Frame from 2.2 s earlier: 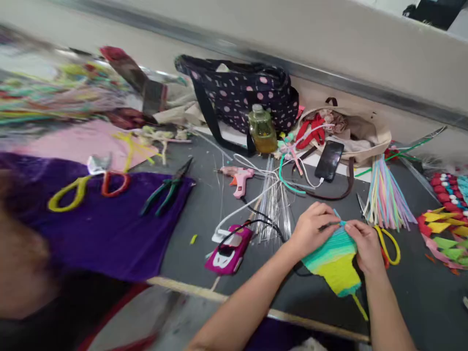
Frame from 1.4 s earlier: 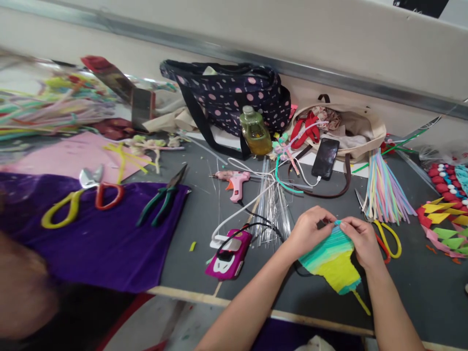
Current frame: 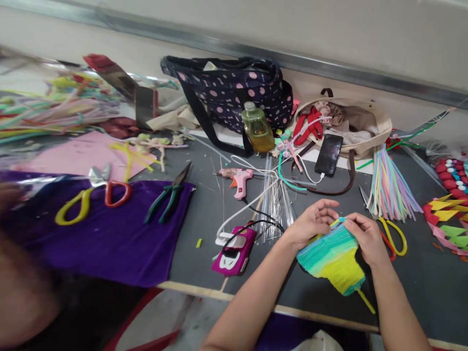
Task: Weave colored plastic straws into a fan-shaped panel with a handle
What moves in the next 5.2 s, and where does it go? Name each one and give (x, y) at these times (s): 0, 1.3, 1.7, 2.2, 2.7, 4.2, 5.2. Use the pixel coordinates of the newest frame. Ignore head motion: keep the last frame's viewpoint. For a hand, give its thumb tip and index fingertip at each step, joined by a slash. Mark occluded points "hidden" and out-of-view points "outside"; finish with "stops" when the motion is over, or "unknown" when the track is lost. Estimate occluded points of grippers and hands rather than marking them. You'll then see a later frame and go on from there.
left hand: (333, 235)/(337, 207) (341, 221)/(338, 222) (339, 220)/(333, 220) (339, 221)/(345, 218) (337, 221)/(345, 219) (338, 233)/(336, 212) (339, 225)/(338, 216)

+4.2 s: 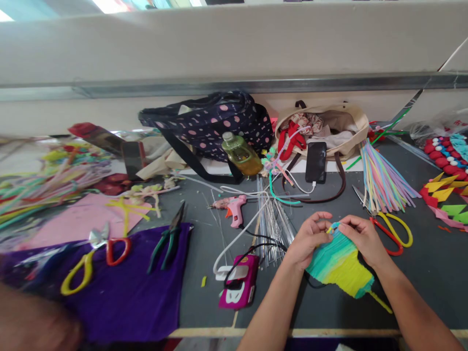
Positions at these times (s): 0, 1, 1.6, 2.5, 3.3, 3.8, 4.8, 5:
yellow and turquoise woven fan panel: (341, 264) (342, 264) (343, 262) (340, 261) (338, 265) (337, 270) (339, 263) (335, 246)
left hand: (335, 239)/(331, 217) (336, 230)/(333, 222) (334, 228)/(339, 226) (335, 230)/(335, 228) (332, 232)/(332, 234) (333, 236)/(334, 236) (331, 226)/(338, 226) (315, 210)/(318, 204)
right hand: (340, 226)/(338, 231) (341, 225)/(340, 231) (342, 223)/(343, 229) (341, 227)/(340, 231) (340, 230)/(340, 235) (342, 233)/(342, 236) (343, 221)/(344, 224) (353, 210)/(353, 213)

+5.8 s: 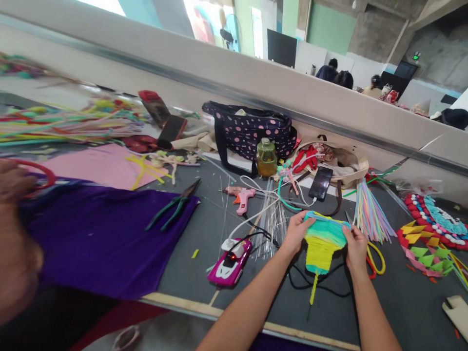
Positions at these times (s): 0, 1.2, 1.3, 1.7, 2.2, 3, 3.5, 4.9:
yellow and turquoise woven fan panel: (322, 242) (325, 247) (325, 246) (328, 249) (330, 255) (346, 246) (341, 255) (334, 237)
left hand: (318, 218)/(317, 217) (322, 221)/(321, 222) (322, 221)/(321, 222) (323, 223)/(322, 226) (332, 234)/(333, 232) (345, 251)/(343, 244) (342, 261)/(340, 255) (338, 239)/(334, 232)
right hand: (344, 228)/(344, 228) (342, 231)/(342, 233) (343, 231)/(341, 232) (343, 231)/(341, 233) (340, 239)/(338, 240) (357, 229)/(355, 235) (345, 234)/(341, 236) (339, 241)/(337, 224)

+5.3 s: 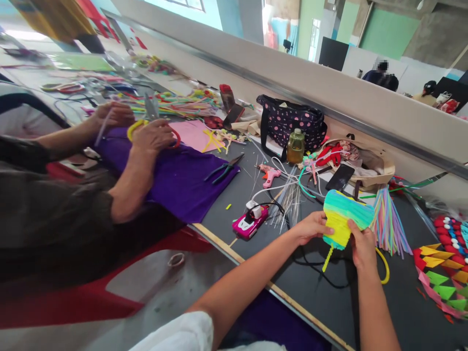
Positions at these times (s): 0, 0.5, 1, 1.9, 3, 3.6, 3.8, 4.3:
yellow and turquoise woven fan panel: (343, 217) (339, 218) (332, 222) (328, 235) (327, 238) (326, 241) stops
light blue straw: hidden hidden hidden hidden (398, 207) (441, 210) (446, 223) (412, 242)
left hand: (337, 234)/(341, 219) (332, 214)/(336, 213) (322, 203)/(328, 208) (326, 209)/(331, 212) (326, 211)/(331, 215) (325, 213)/(330, 215) stops
right hand: (348, 223)/(351, 211) (341, 227)/(342, 218) (341, 225)/(338, 225) (396, 236)/(397, 234) (405, 218)/(406, 221) (444, 217)/(442, 210) (454, 227)/(456, 226) (444, 254)/(440, 255)

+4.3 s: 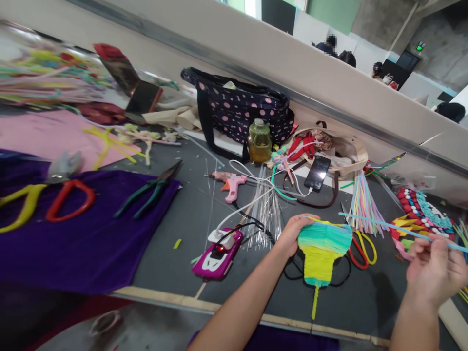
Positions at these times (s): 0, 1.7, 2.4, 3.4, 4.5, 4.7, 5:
yellow and turquoise woven fan panel: (322, 251) (325, 250) (325, 252) (337, 260) (334, 283) (335, 284) (336, 279)
light blue straw: (406, 232) (377, 232) (358, 241) (360, 256) (352, 266) (356, 274) (358, 280)
left hand: (315, 223)/(319, 220) (317, 224)/(320, 221) (318, 225)/(322, 223) (323, 236)/(325, 230) (324, 244)/(330, 231) (323, 244)/(329, 229) (327, 243)/(330, 231)

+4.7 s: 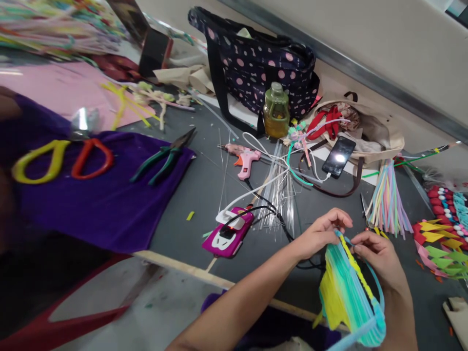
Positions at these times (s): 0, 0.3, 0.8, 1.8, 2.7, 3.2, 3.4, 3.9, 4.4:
yellow and turquoise woven fan panel: (350, 292) (353, 289) (336, 256) (330, 253) (332, 259) (332, 261) (333, 261) (337, 268) (336, 269)
light blue straw: (377, 288) (380, 299) (373, 248) (343, 224) (345, 219) (347, 218) (345, 220) (360, 230) (359, 232)
left hand: (341, 245)/(350, 229) (347, 245)/(352, 232) (341, 220)/(338, 218) (339, 210)/(339, 208) (345, 218)/(348, 210) (346, 220)/(346, 208) (347, 224)/(347, 213) (341, 241)/(344, 226) (343, 240)/(345, 225)
right hand: (353, 247)/(351, 244) (347, 242)/(348, 240) (380, 226)/(370, 225) (354, 223)/(347, 220) (352, 220)/(346, 218) (352, 221)/(346, 218) (356, 222)/(350, 220) (383, 240)/(378, 241) (382, 236)/(378, 235)

